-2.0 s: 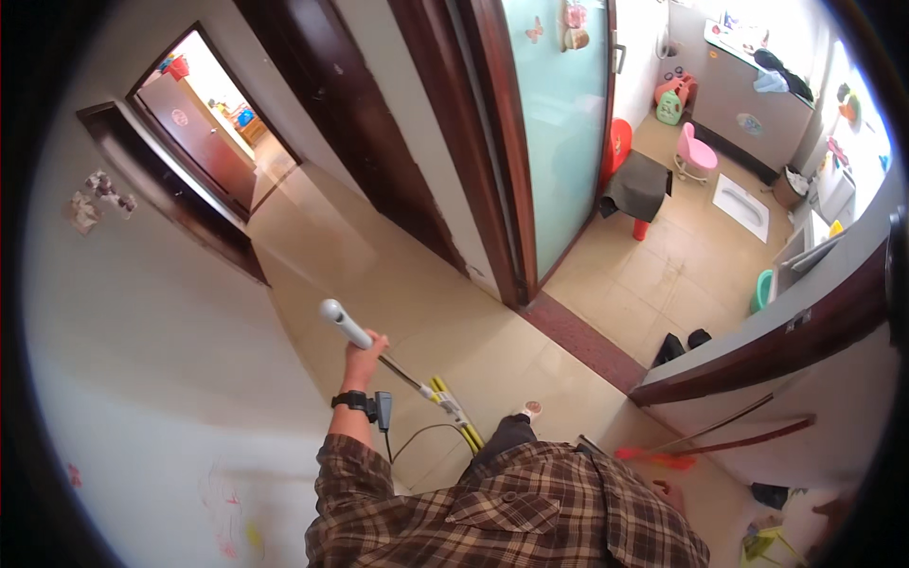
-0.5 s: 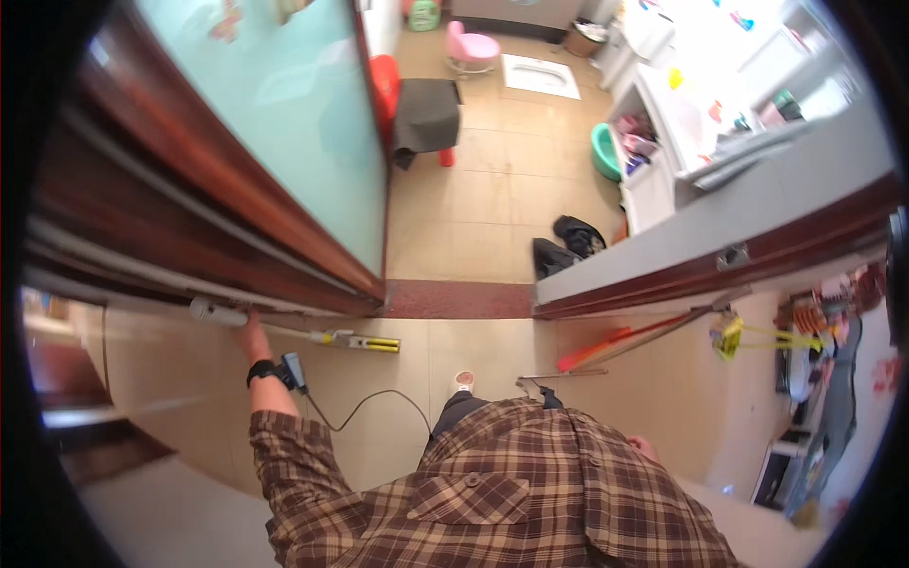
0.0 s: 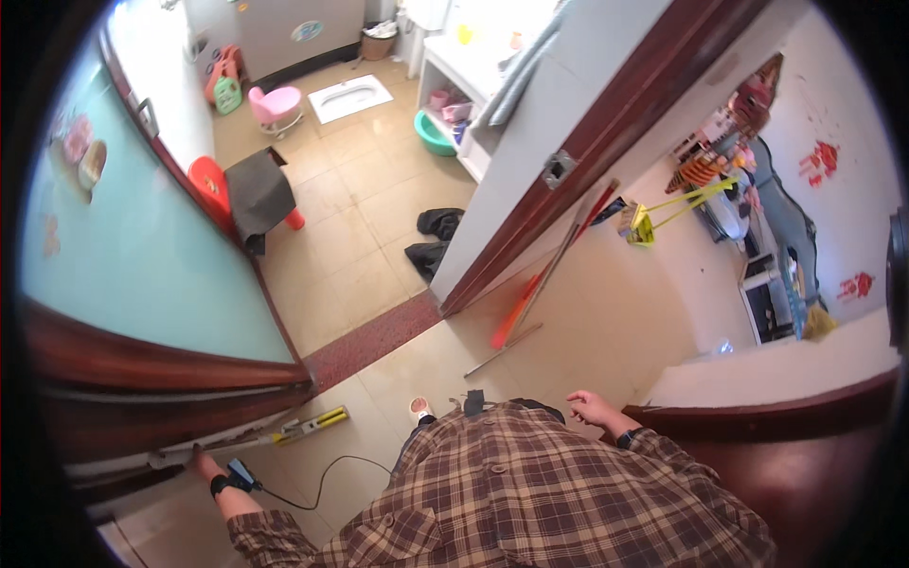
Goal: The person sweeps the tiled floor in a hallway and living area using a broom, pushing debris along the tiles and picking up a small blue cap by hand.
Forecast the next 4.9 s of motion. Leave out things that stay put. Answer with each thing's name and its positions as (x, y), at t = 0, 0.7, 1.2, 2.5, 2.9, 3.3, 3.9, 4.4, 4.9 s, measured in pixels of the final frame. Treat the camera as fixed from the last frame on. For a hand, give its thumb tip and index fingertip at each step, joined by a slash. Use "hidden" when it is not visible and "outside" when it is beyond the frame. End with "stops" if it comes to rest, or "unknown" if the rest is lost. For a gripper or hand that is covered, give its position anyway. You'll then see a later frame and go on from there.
red and orange broom: (557, 260) (557, 260) (557, 260) (572, 345) (568, 362) (569, 421) (584, 386) (570, 367) (532, 383)
metal floor squeegee: (538, 288) (538, 288) (538, 288) (548, 270) (603, 290) (572, 297) (571, 296) (575, 300) (557, 296)
left hand: (191, 440)/(189, 450) (197, 459)/(186, 461) (325, 444)/(321, 434) (550, 235)/(537, 226) (616, 259)/(604, 269) (577, 266)/(568, 272) (580, 261)/(568, 269) (579, 274)/(562, 281) (563, 271)/(547, 284)
right hand: (572, 406)/(567, 400) (565, 405)/(560, 399) (593, 297)/(590, 292) (637, 406)/(635, 407) (593, 463)/(592, 461) (554, 521)/(553, 523) (576, 455)/(579, 449) (572, 435)/(572, 429) (557, 480)/(556, 472)

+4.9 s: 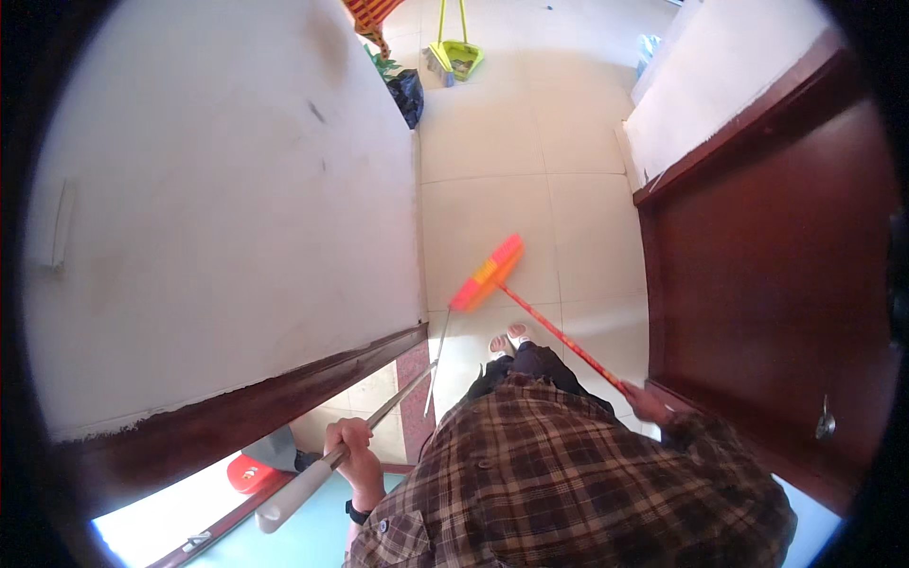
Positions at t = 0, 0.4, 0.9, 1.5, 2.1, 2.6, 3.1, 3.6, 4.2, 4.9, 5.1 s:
red and orange broom: (533, 312) (497, 233) (516, 346) (584, 242) (638, 317) (620, 223) (612, 221) (584, 203) (535, 111) (511, 118) (503, 122)
metal floor squeegee: (384, 410) (369, 416) (357, 418) (436, 272) (471, 240) (447, 230) (407, 246) (388, 241) (384, 251) (387, 309) (383, 313)
left hand: (347, 423)/(357, 438) (317, 458)/(332, 461) (295, 449)/(310, 465) (423, 267)/(424, 281) (462, 226)/(466, 237) (416, 203)/(421, 212) (339, 231)/(338, 234) (343, 205)/(346, 209) (335, 214)/(335, 219) (330, 282)/(328, 292) (319, 282)/(318, 302)
right hand: (625, 396)/(621, 383) (549, 304)/(545, 294) (639, 401)/(632, 390) (620, 335)/(619, 320) (665, 426)/(666, 422) (660, 318)/(657, 315) (659, 316)/(658, 301) (651, 294)/(648, 285) (583, 167)/(578, 154) (588, 160)/(576, 149) (583, 161)/(570, 151)

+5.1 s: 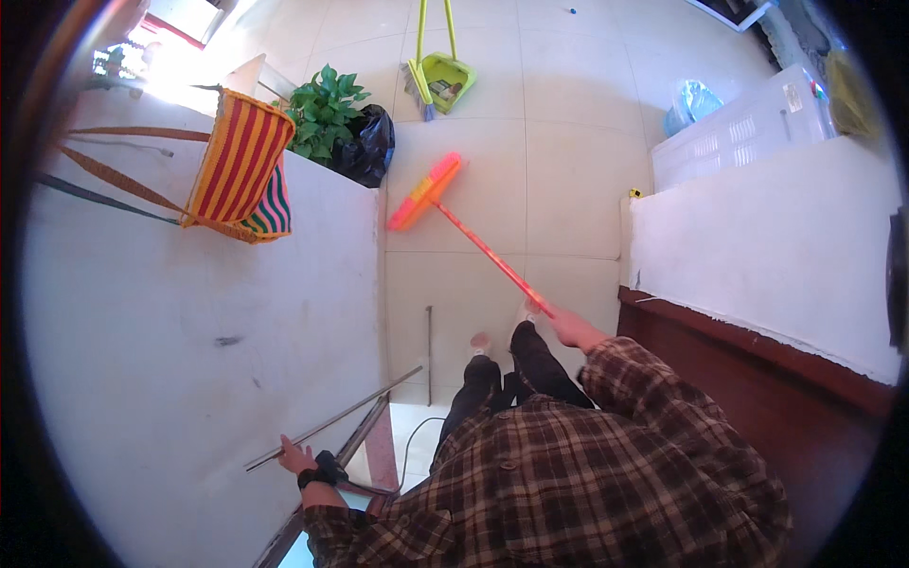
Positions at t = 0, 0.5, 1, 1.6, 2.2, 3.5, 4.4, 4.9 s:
red and orange broom: (470, 234) (517, 272) (528, 217) (600, 157) (587, 242) (524, 153) (576, 88) (622, 157)
left hand: (281, 434)/(284, 440) (437, 360)/(433, 351) (589, 318)/(585, 314) (603, 243)/(601, 241) (584, 376)/(582, 375) (547, 258)/(543, 254) (593, 166)/(592, 167) (644, 261)/(643, 261)
right hand: (551, 320)/(540, 300) (609, 371)/(609, 351) (603, 327)/(596, 314) (613, 259)/(606, 251) (598, 394)/(599, 384) (563, 273)/(554, 274) (609, 167)/(604, 168) (674, 263)/(666, 265)

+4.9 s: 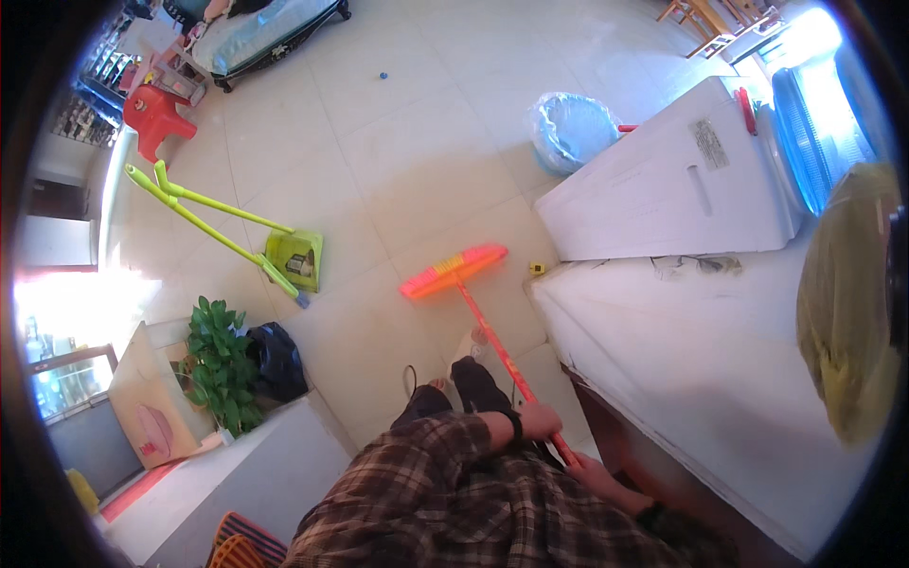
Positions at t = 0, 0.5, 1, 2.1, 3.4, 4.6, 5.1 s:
red and orange broom: (486, 328) (446, 242) (473, 219) (504, 237) (497, 187) (514, 204) (469, 225)
left hand: (545, 434)/(545, 429) (511, 341)/(513, 342) (499, 332)/(499, 331) (540, 358)/(539, 358) (514, 291)/(515, 290) (536, 314)/(538, 315) (523, 346)/(525, 347)
right hand: (563, 464)/(559, 457) (533, 371)/(526, 364) (510, 358)/(503, 352) (555, 398)/(551, 385) (519, 324)/(513, 311) (555, 347)/(545, 336) (540, 384)/(537, 381)

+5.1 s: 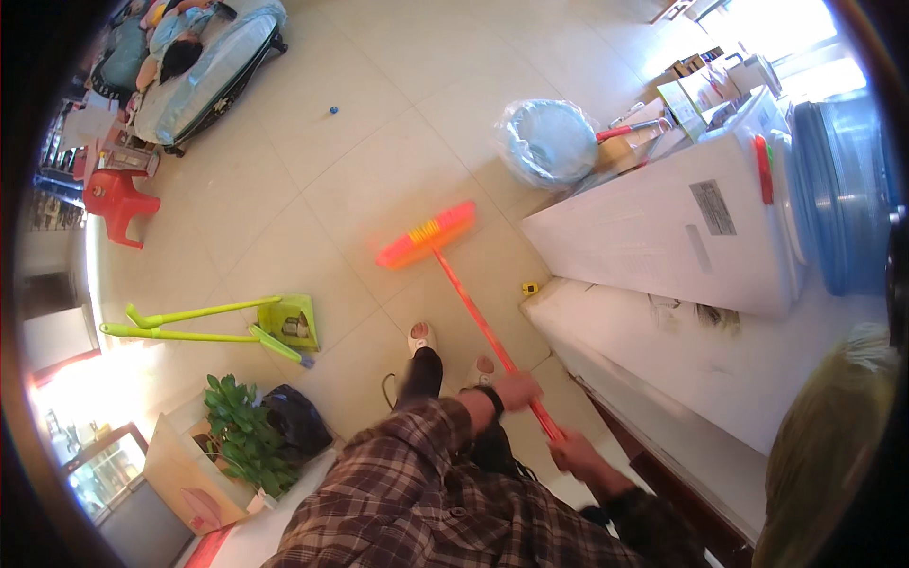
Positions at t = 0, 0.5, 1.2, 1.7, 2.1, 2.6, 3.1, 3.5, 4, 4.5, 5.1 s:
red and orange broom: (460, 290) (444, 225) (455, 234) (482, 296) (455, 196) (473, 272) (469, 303) (372, 243) (427, 342) (338, 270) (317, 261)
left hand: (530, 398)/(532, 398) (490, 319)/(492, 320) (502, 342)/(504, 338) (532, 422)/(534, 421) (496, 291)/(500, 290) (514, 382)/(516, 380) (533, 423)/(535, 423) (432, 319)/(435, 318) (533, 422)/(534, 417) (425, 332)/(428, 332) (400, 303)/(391, 283)
right hand: (548, 444)/(546, 439) (493, 348)/(491, 355) (504, 372)/(500, 354) (545, 456)/(542, 440) (510, 328)/(508, 316) (530, 412)/(524, 392) (559, 465)/(550, 447) (451, 356)/(447, 337) (559, 458)/(554, 451) (447, 375)/(444, 372) (426, 334)/(421, 324)

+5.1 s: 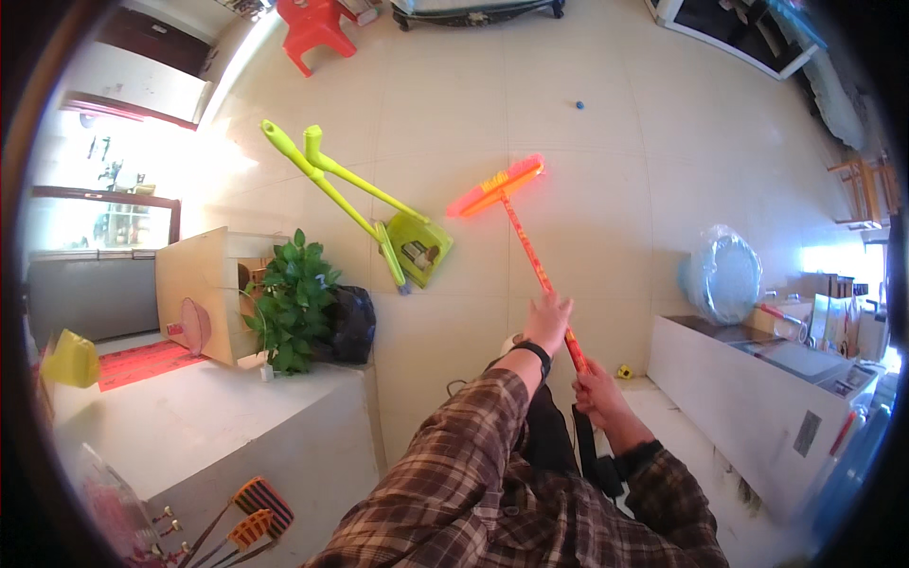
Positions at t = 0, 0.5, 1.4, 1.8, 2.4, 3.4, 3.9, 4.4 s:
red and orange broom: (521, 236) (552, 306) (524, 326) (423, 240) (439, 291) (389, 258) (431, 339) (405, 200)
green dustpan and broom set: (369, 213) (369, 213) (394, 394) (395, 436) (389, 441) (373, 435) (368, 428) (371, 418)
left hand: (561, 323)/(566, 302) (306, 142)/(264, 152) (330, 447)/(322, 445) (346, 476)/(341, 473) (360, 493)/(356, 492) (325, 495)/(319, 490) (327, 482)/(323, 477) (337, 482)/(318, 470)
right hand: (581, 373)/(577, 359) (608, 459)/(608, 457) (637, 451)/(637, 429) (519, 337)/(519, 315) (575, 362)/(572, 339) (496, 319)/(488, 299) (574, 373)/(559, 350) (484, 266)/(481, 248)

